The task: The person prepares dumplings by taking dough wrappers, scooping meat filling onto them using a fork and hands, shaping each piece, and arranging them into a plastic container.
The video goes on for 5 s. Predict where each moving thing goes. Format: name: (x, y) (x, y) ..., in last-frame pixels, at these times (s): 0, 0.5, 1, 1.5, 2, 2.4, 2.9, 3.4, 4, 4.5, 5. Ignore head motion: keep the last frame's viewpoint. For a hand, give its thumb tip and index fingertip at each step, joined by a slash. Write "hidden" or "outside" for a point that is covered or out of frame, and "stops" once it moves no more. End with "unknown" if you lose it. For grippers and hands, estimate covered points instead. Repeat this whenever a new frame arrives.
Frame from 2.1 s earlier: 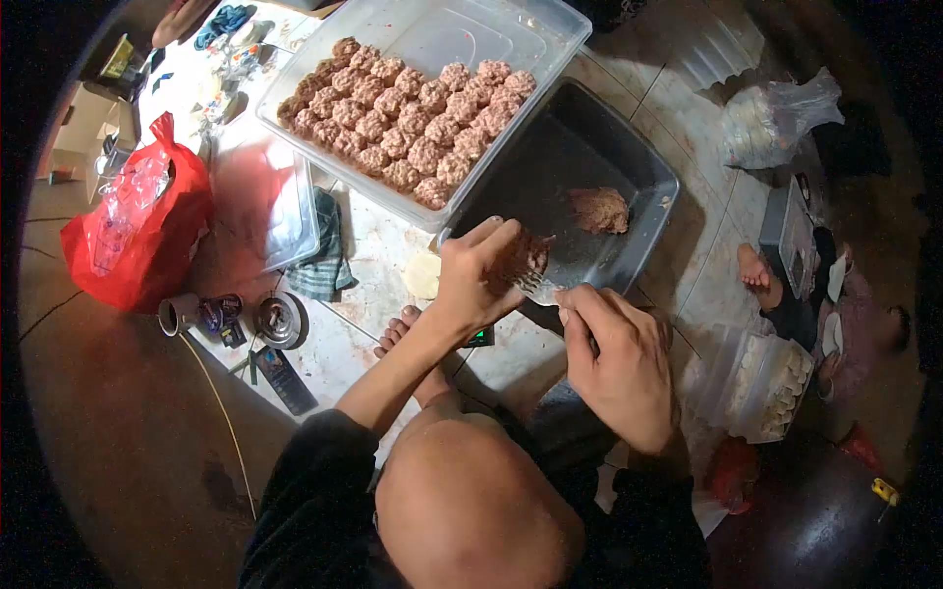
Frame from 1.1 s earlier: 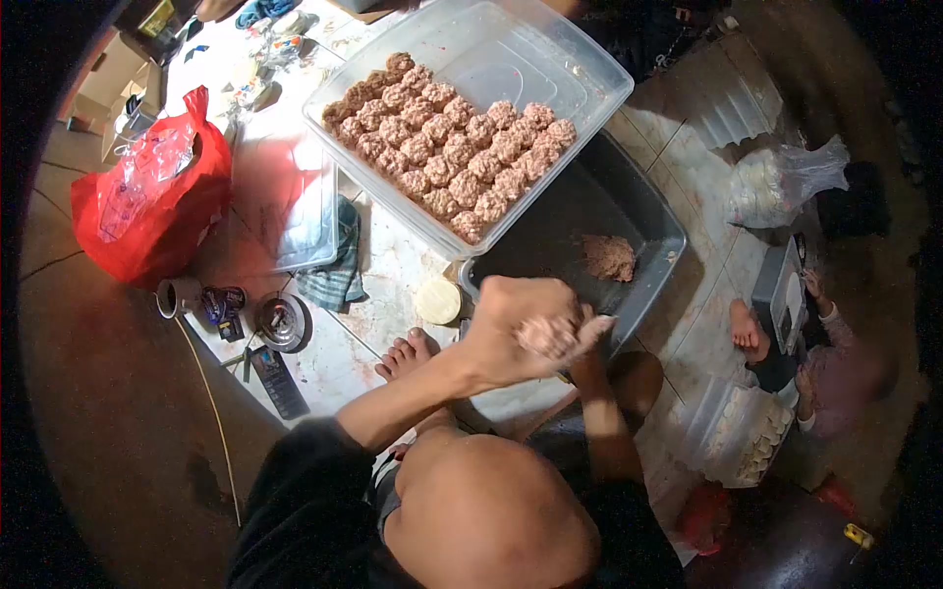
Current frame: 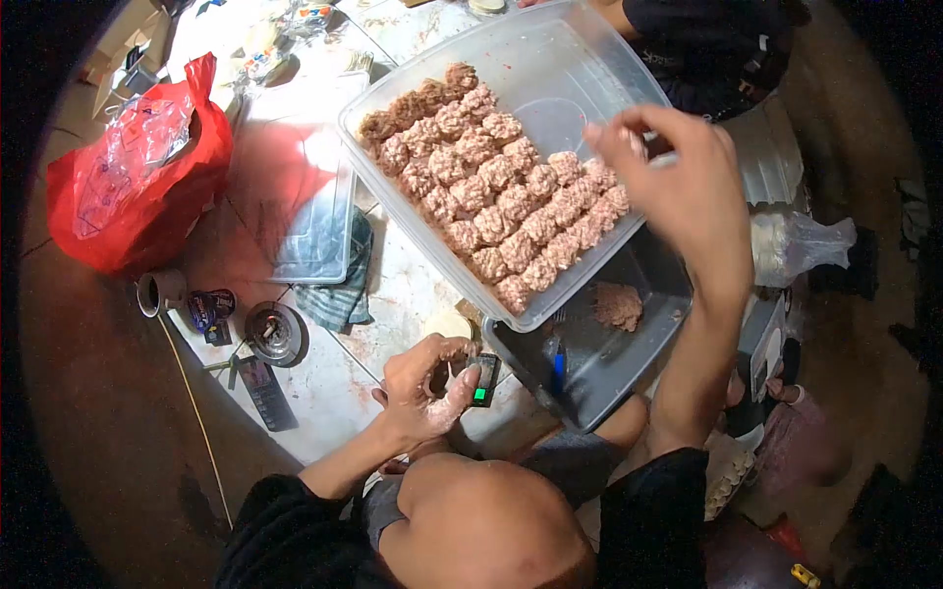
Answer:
metal fork with blue handle: (558, 350) (558, 350) (559, 358) (618, 368) (618, 361) (582, 390) (583, 391) (651, 367) (642, 375) (659, 377) (636, 378)
open-top meat dumpling: (631, 144) (601, 145) (578, 147) stops
left hand: (471, 370)/(466, 348) (461, 328)/(471, 324) (456, 327)/(542, 339) (524, 324)/(610, 354) (576, 314)/(636, 342) (581, 306)/(594, 298) (598, 342)/(623, 313) (544, 365)/(636, 345) (539, 325)/(624, 336) (546, 339)/(645, 359) (556, 343)/(641, 351)
right hand: (596, 136)/(624, 140) (548, 116)/(571, 137) (571, 356)/(582, 360) (626, 395)/(623, 383) (615, 392)/(618, 377) (586, 406)/(587, 391) (595, 409)/(595, 395) (652, 393)/(646, 381) (641, 407)/(642, 391) (655, 406)/(657, 389) (630, 411)/(643, 393)

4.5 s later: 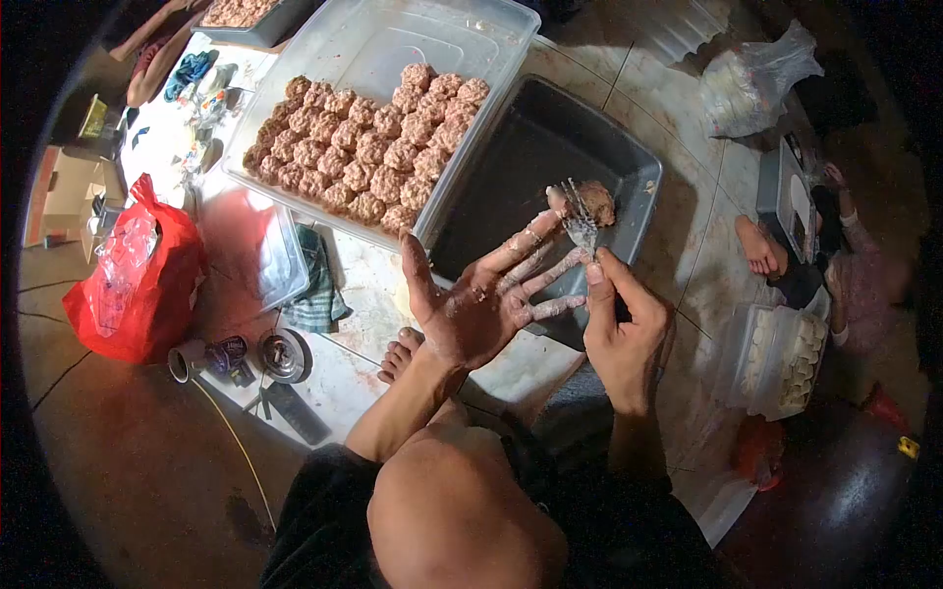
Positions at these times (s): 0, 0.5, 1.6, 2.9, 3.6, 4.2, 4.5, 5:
metal fork with blue handle: (585, 236) (561, 249) (584, 287) (540, 301) (558, 293) (578, 271) (599, 224) (561, 258)
left hand: (390, 238)/(553, 221) (397, 237)/(541, 215) (366, 255)/(509, 233) (313, 403)/(279, 403) (333, 388)/(315, 384) (437, 325)/(426, 302) (421, 314)/(422, 293) (411, 307)/(416, 292)
right hand: (594, 270)/(598, 253) (571, 290)/(576, 262) (597, 317)/(601, 298) (574, 317)/(570, 316) (591, 313)/(585, 303) (586, 304)/(592, 279) (598, 255)/(602, 237) (567, 284)/(569, 277)

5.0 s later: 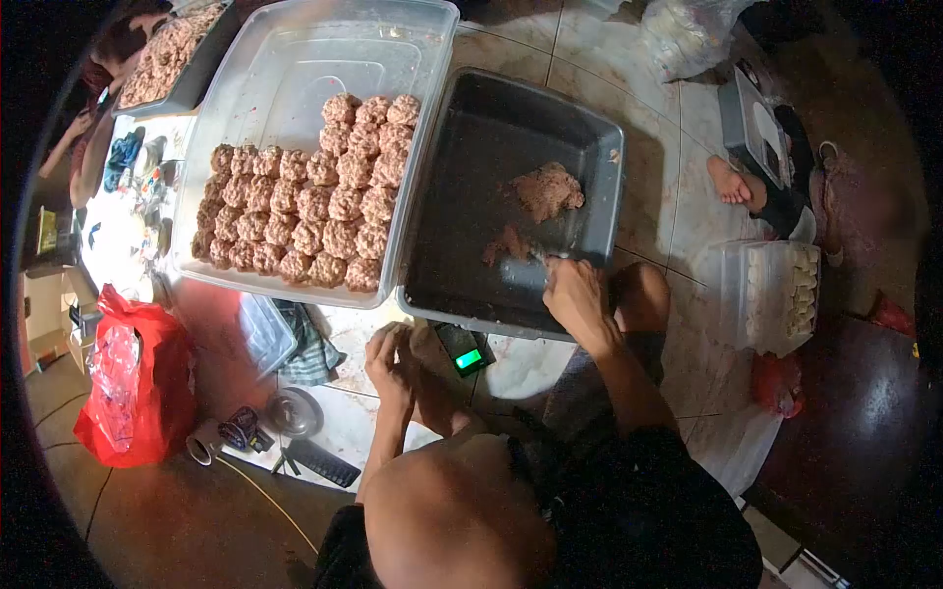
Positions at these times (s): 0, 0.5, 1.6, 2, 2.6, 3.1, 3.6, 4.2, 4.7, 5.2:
metal fork with blue handle: (539, 256) (549, 240) (512, 297) (514, 305) (605, 254) (597, 233) (546, 311) (553, 322) (571, 343) (544, 353)
open-top meat dumpling: hidden (410, 352) (476, 283) (471, 283) (477, 303) (511, 293) (501, 310) (496, 315) (471, 326) (495, 308)
left hand: (402, 340)/(402, 325) (382, 339)/(401, 323) (414, 261)/(484, 251) (409, 268)/(483, 254) (431, 263)/(478, 239) (543, 304)/(536, 276) (562, 327)/(507, 308) (544, 319)/(507, 303) (549, 347)/(495, 329) (510, 324)/(486, 312)
right hand: (551, 279)/(552, 270) (548, 258)/(552, 256) (537, 315)/(526, 298) (542, 329)/(534, 313) (580, 284)/(591, 257) (600, 258)/(600, 238) (569, 344)/(563, 339) (587, 342)/(575, 336) (586, 365)/(570, 359) (562, 365)/(567, 350)

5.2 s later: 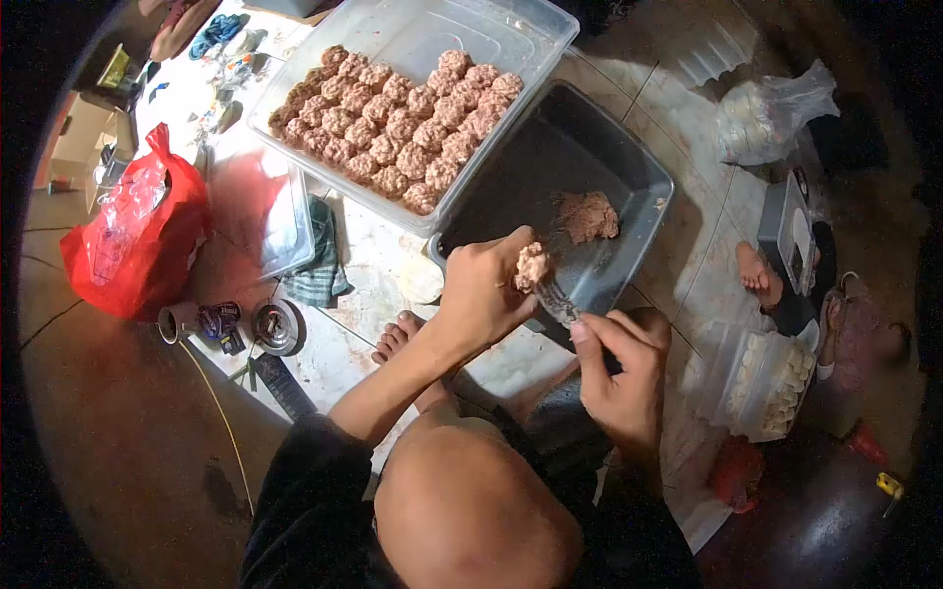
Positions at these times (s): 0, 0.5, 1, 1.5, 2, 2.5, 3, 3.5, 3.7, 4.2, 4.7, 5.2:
metal fork with blue handle: (566, 314) (598, 281) (563, 287) (545, 311) (570, 260) (598, 256) (604, 244) (579, 262) (544, 253) (494, 251) (535, 281) (586, 275)
open-top meat dumpling: (530, 267) (494, 254) (509, 261) (504, 265) (473, 279) (450, 329) (460, 321) (469, 315) stops
open-top meat dumpling: hidden hidden hidden hidden hidden hidden hidden hidden hidden (412, 283) (497, 267) (465, 265)
left hand: (537, 288)/(523, 265) (540, 281)/(509, 269) (515, 279)/(511, 234) (528, 230)/(505, 209) (532, 301)/(504, 288) (491, 321)/(461, 318) (456, 327)/(464, 292) (426, 297)/(423, 274) (431, 301)/(429, 278) (389, 279)/(397, 277) (454, 226)/(509, 239) (438, 236)/(479, 237)
right hand: (580, 328)/(586, 319) (602, 310)/(603, 311) (579, 307)/(583, 309) (577, 330)/(578, 324) (576, 284)/(577, 282) (594, 282)/(593, 281) (600, 265)/(601, 267) (574, 280)/(581, 282) (548, 265)/(554, 266) (497, 253)/(494, 248) (552, 302)/(552, 293) (597, 305)/(603, 287)

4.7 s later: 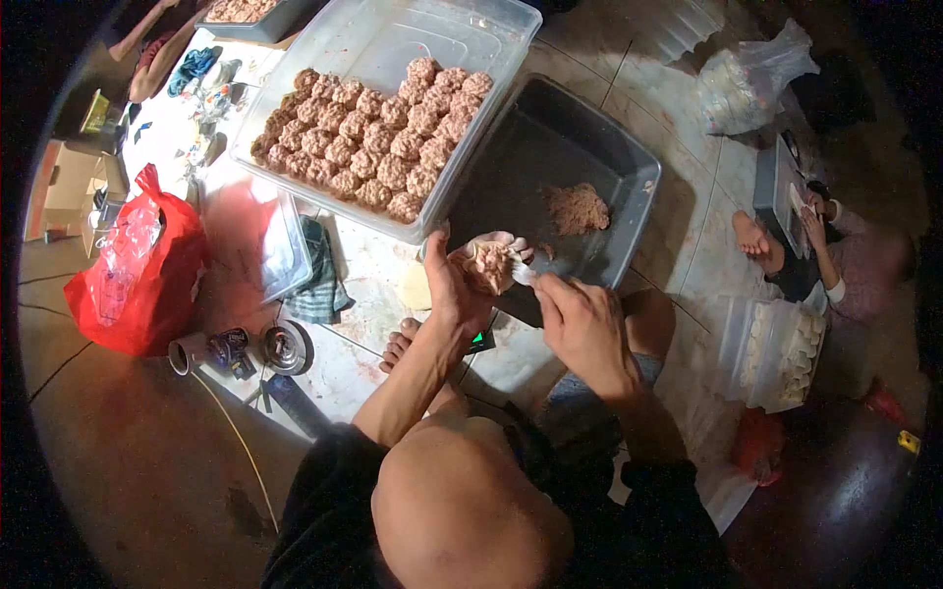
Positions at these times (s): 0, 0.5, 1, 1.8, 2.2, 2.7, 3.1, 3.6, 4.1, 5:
metal fork with blue handle: (526, 275) (579, 263) (581, 238) (518, 286) (596, 268) (579, 209) (559, 185) (551, 275) (556, 290) (604, 284)
open-top meat dumpling: (488, 265) (456, 267) (454, 267) (489, 264) (495, 288) (481, 261) (448, 272) (490, 276) (520, 291) (509, 275)
left hand: (441, 230)/(497, 237) (427, 242)/(467, 238) (432, 244)/(464, 239) (447, 228)/(505, 239) (467, 236)/(512, 253) (505, 277)/(500, 245) (476, 259)/(464, 248) (525, 287)/(509, 267) (547, 294)/(526, 265) (539, 302)/(518, 255)
right hand: (544, 294)/(545, 285) (593, 292)/(597, 273) (569, 258)/(580, 245) (541, 307)/(538, 297) (567, 285)/(577, 281) (589, 216)/(597, 218) (575, 189)/(577, 189) (583, 284)/(581, 264) (567, 308)/(566, 311) (603, 313)/(592, 298)

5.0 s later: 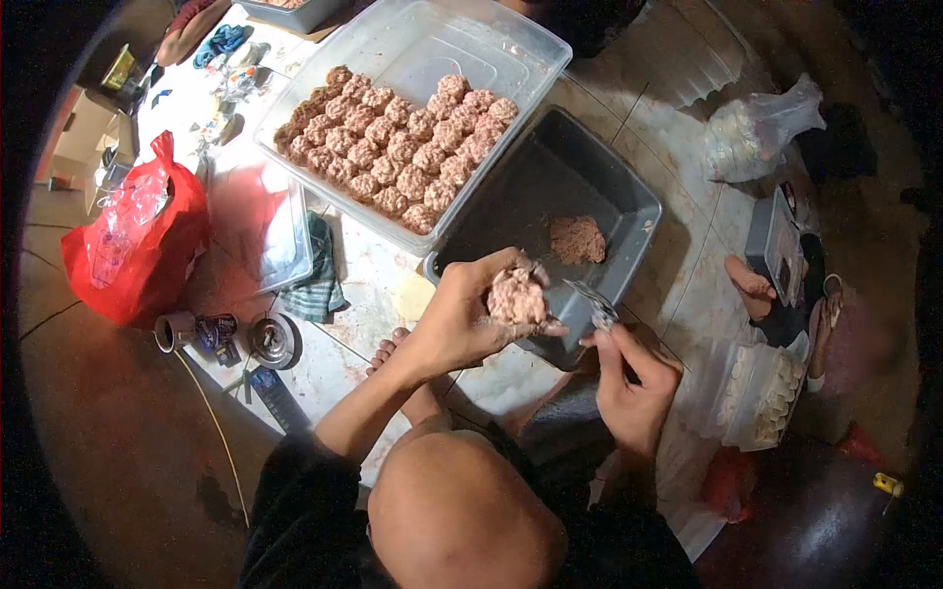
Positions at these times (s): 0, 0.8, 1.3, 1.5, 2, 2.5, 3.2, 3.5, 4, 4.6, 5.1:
metal fork with blue handle: (603, 314) (645, 309) (545, 315) (556, 313) (566, 308) (555, 288) (532, 284) stops
open-top meat dumpling: (462, 334) (462, 334) (462, 334) (462, 334) (462, 334) (462, 334) (442, 240) (426, 155) (405, 120) (384, 86) (384, 86)
open-top meat dumpling: (516, 296) (500, 280) (506, 287) (510, 285) (510, 286) (384, 313) (405, 306) (371, 275) (307, 143) (399, 39) hidden
left hand: (541, 325)/(526, 279) (525, 298)/(508, 277) (511, 313)/(509, 298) (529, 308)/(516, 287) (531, 314)/(519, 288) (453, 320)/(428, 296) (444, 312)/(418, 303) (403, 277)/(380, 279) (348, 147)/(324, 119) (248, 187)/(271, 164) (419, 305)/(411, 281)
right hand: (600, 341)/(590, 326) (652, 321)/(647, 325) (564, 335)/(571, 338) (581, 329)/(587, 331) (589, 324)/(589, 322) (566, 300)/(570, 304) (453, 348)/(447, 337) (441, 159)/(427, 131) (358, 71)/(380, 70) (364, 47)/(403, 33) (385, 83)/(417, 79)

